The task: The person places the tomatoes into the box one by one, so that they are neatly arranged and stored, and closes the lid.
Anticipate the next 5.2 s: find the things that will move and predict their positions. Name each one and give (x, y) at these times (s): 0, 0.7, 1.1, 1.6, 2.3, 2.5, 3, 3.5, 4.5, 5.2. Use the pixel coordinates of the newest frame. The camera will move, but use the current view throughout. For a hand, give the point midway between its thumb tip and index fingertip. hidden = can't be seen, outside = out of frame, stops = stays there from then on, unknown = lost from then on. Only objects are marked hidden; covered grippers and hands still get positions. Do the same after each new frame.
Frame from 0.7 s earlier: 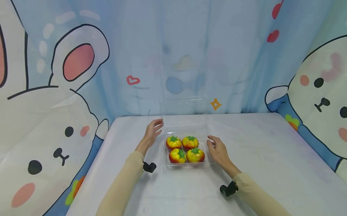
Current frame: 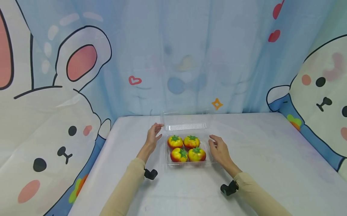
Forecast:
clear plastic hinged box lid: (186, 122) (189, 131) (189, 134) (189, 137) (189, 143) (189, 145) (189, 145) (189, 144) (189, 144) (189, 139)
left hand: (170, 124) (170, 131) (171, 132) (171, 134) (171, 135) (171, 136) (171, 137) (171, 137) (171, 135) (172, 132)
right hand: (218, 137) (221, 137) (225, 137) (226, 140) (225, 145) (225, 148) (225, 152) (225, 152) (224, 151) (225, 149)

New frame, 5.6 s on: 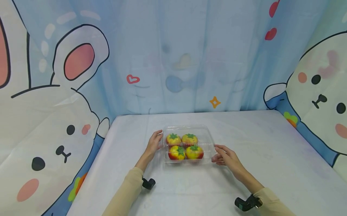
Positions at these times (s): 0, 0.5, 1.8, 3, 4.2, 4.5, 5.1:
left hand: (172, 131) (173, 131) (174, 134) (174, 135) (174, 135) (174, 134) (169, 138)

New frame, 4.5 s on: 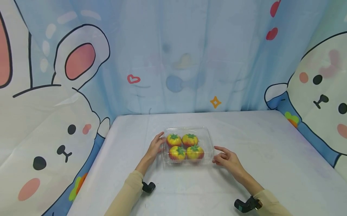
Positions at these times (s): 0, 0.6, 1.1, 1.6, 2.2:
left hand: (174, 134) (169, 138) (172, 145) (172, 149) (172, 150)

